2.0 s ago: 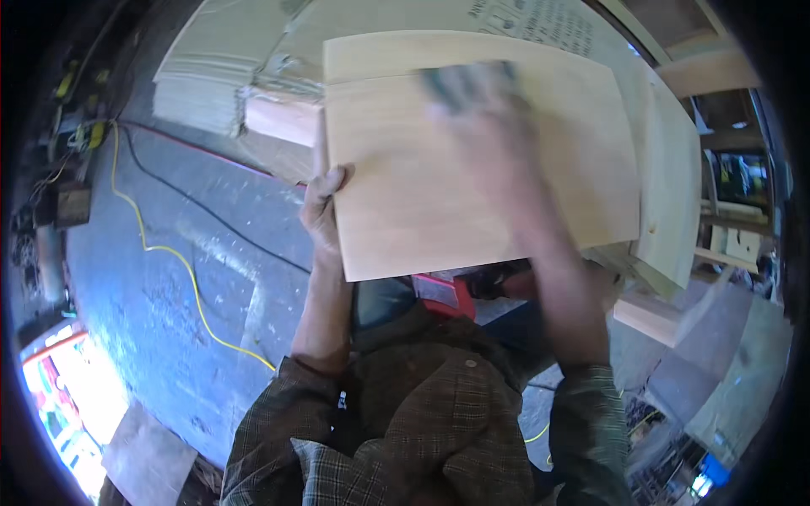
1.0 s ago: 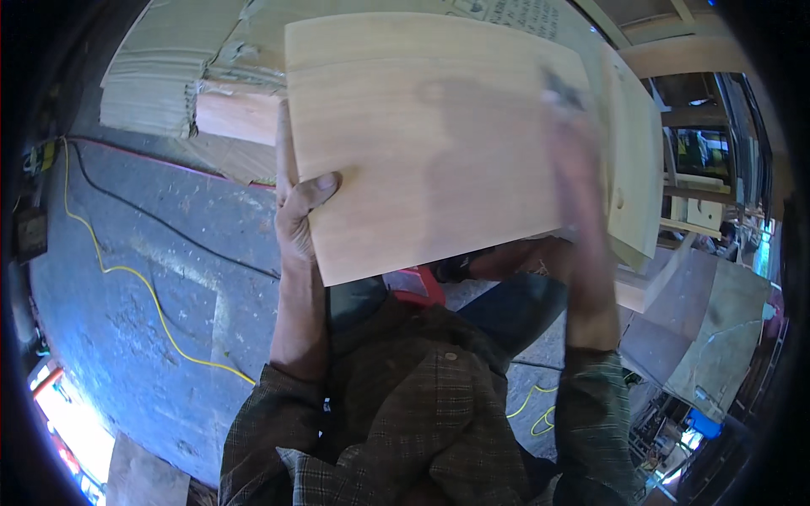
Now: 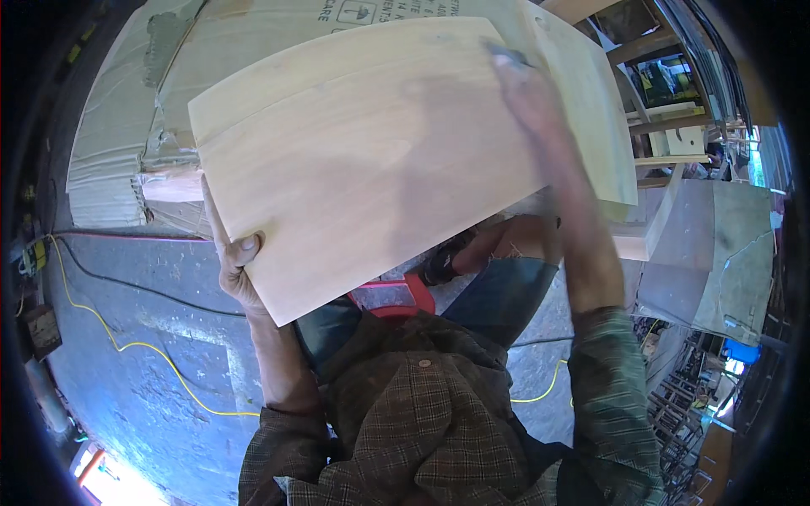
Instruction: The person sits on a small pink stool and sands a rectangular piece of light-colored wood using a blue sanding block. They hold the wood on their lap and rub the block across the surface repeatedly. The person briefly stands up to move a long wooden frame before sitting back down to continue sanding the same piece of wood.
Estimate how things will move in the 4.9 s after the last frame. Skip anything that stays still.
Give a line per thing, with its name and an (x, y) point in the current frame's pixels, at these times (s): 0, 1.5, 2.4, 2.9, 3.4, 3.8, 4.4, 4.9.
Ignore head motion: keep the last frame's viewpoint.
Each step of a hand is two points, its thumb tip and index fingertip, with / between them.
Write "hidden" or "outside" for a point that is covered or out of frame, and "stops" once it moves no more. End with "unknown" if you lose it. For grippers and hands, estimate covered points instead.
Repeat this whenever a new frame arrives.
light-colored rectangular wooden panel: (373, 145) (360, 132) (355, 137) (365, 130) (364, 130) (359, 123) stops
blue sanding block: (509, 58) (484, 59) (453, 61) (491, 54) (464, 46) (470, 61) (356, 83) (436, 55)
left hand: (254, 246)/(221, 182) (315, 29)/(307, 12) (307, 33)/(307, 11) (299, 8)/(300, 14) outside/(305, 7) outside/(303, 13) outside/(298, 10) outside/(293, 3)
right hand: (494, 63)/(495, 64) (485, 76)/(468, 49) (454, 78)/(432, 55) (470, 68)/(452, 47) (423, 72)/(409, 53) (425, 87)/(416, 61) (355, 119)/(340, 97) (396, 82)/(387, 63)

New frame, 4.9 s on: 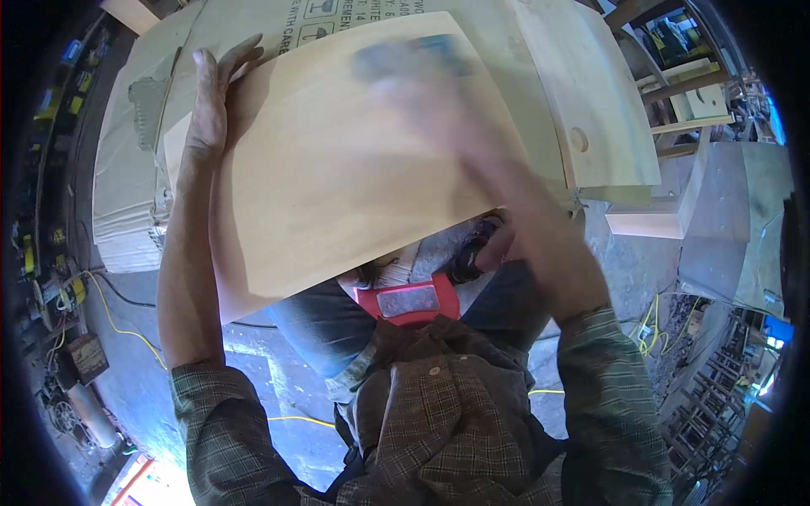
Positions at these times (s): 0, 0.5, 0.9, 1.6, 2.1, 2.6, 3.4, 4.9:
light-colored rectangular wooden panel: (348, 145) (342, 153) (321, 161) (314, 162) (300, 169) (296, 170) (316, 158) (308, 159)
blue sanding block: (408, 61) (464, 39) (340, 94) (461, 42) (417, 54) (410, 46) (206, 194) (442, 40)
left hand: (198, 53)/(256, 40) (193, 52)/(252, 36) (114, 248)/(116, 222) (215, 275)/(200, 241) (214, 279)/(201, 238) (213, 280)/(202, 237) (209, 283)/(202, 245) (213, 274)/(200, 228)
right hand: (372, 99)/(360, 80) (411, 63)/(406, 40) (307, 137)/(296, 121) (420, 57)/(415, 43) (377, 88)/(370, 72) (370, 64)/(373, 56) (222, 212)/(210, 198) (396, 52)/(388, 43)

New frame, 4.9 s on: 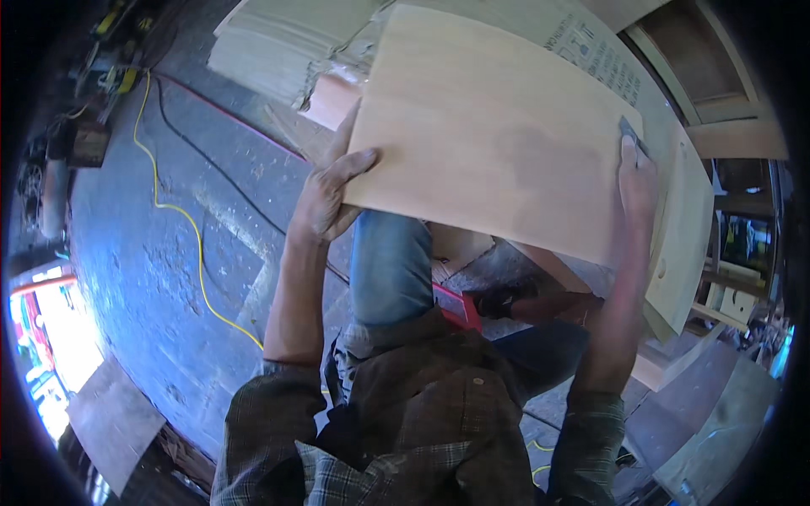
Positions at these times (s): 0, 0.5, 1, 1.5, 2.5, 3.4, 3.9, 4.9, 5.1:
light-colored rectangular wooden panel: (504, 137) (506, 134) (518, 139) (511, 132) (519, 155) (521, 154) (524, 153) (508, 154) (502, 153)
blue sanding block: (633, 139) (606, 112) (691, 180) (365, 50) (571, 104) (426, 70) (436, 73) (774, 192) (730, 134)
left hand: (371, 153)/(366, 106) (367, 157)/(363, 106) (366, 151)/(366, 108) (369, 155)/(364, 112) (389, 191)/(388, 143) (373, 180)/(380, 129) (376, 182)/(379, 130) (332, 163)/(337, 126) (331, 153)/(341, 127)
right hand: (603, 121)/(597, 108) (577, 110)/(582, 107) (697, 164)/(696, 162) (338, 75)/(339, 69) (537, 116)/(531, 103) (419, 95)/(409, 79) (430, 94)/(419, 78) (691, 156)/(686, 147) (717, 165)/(710, 152)

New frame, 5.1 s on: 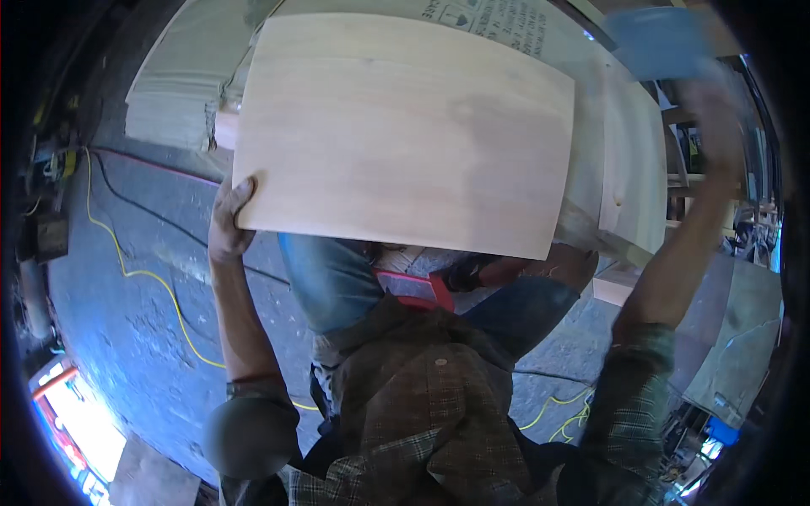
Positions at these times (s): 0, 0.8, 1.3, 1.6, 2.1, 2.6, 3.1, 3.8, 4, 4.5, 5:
light-colored rectangular wooden panel: (408, 129) (386, 157) (386, 157) (390, 149) (389, 142) (374, 140) (358, 113) (481, 126) (468, 130) (438, 119) (496, 132)
blue sanding block: (658, 42) (509, 132) (458, 239) (567, 127) (668, 74) hidden (611, 63) (676, 211) (653, 199) (648, 202) (651, 225)
left hand: (245, 181)/(254, 152) (279, 172)/(252, 138) (377, 231)/(366, 197) (244, 193)/(251, 194) (279, 172)/(262, 145) (294, 176)/(272, 146) (242, 161)/(226, 133) (539, 217)/(585, 217) (506, 240)/(546, 220) (355, 45)/(365, 17) (533, 217)/(552, 168)
right hand: (652, 76)/(642, 66) (562, 143)/(558, 128) (509, 226)/(508, 221) (597, 101)/(603, 93) (545, 64)/(551, 55) outside (643, 80)/(634, 89) (670, 238)/(659, 243) (654, 230)/(644, 232) (651, 234)/(644, 229) (634, 254)/(624, 250)

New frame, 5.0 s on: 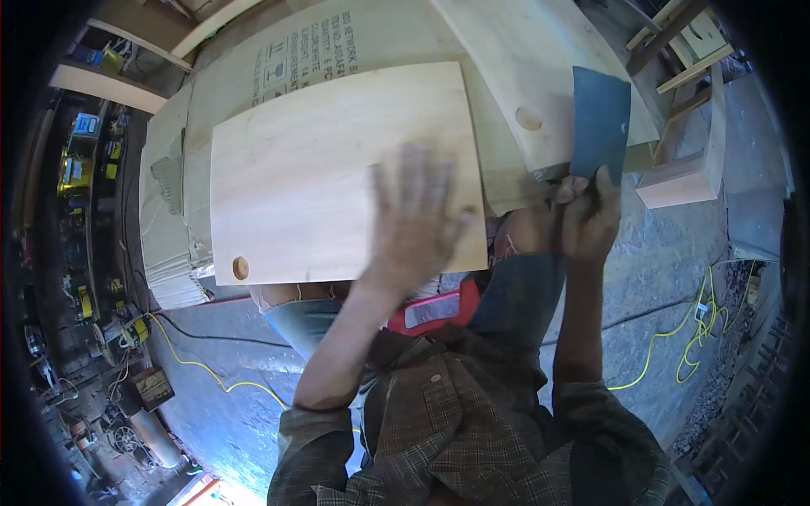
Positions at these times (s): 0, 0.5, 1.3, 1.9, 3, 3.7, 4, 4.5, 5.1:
light-colored rectangular wooden panel: (348, 175) (352, 171) (221, 219) (286, 216) (333, 215) (314, 232) (306, 221) (293, 210) (299, 214)
blue sanding block: (600, 124) (526, 129) (456, 119) (405, 116) stops
left hand: (453, 213)/(435, 155) (383, 259)/(394, 226) (124, 290)/(133, 266) (374, 208)/(366, 166) (235, 301)/(231, 291) (272, 326)/(298, 285) (272, 323)/(307, 275) (276, 328)/(311, 281) (288, 293)/(281, 263)
right hand: (608, 170)/(591, 175) (534, 170)/(528, 167) (339, 162)/(337, 106) (390, 217)/(381, 188) (434, 257)/(423, 246) (378, 257)/(356, 214) (338, 310)/(309, 276) (319, 338)/(287, 321) (422, 275)/(402, 245)

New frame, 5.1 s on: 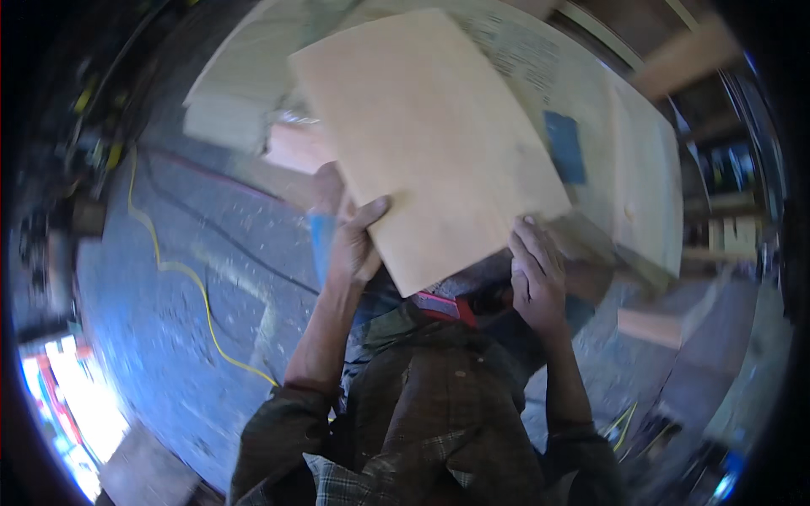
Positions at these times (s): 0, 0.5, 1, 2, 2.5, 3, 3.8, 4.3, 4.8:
light-colored rectangular wooden panel: (430, 145) (553, 154) (645, 198) (636, 189) (640, 175) stops
left hand: (383, 202)/(375, 173) (501, 223)/(495, 169) (638, 180)/(636, 167) (621, 157)/(610, 125) (573, 134)/(582, 75) (405, 90)/(397, 56) (406, 121)/(395, 83) (302, 270)/(288, 245) (287, 362)/(286, 350)
right hand: (509, 262)/(513, 229) (590, 289)/(603, 272) (665, 274)/(661, 260) (674, 246)/(681, 244) (559, 228)/(561, 201) (630, 192)/(641, 174) (534, 149)/(508, 151) (448, 404)/(450, 404) (461, 408)/(463, 406)

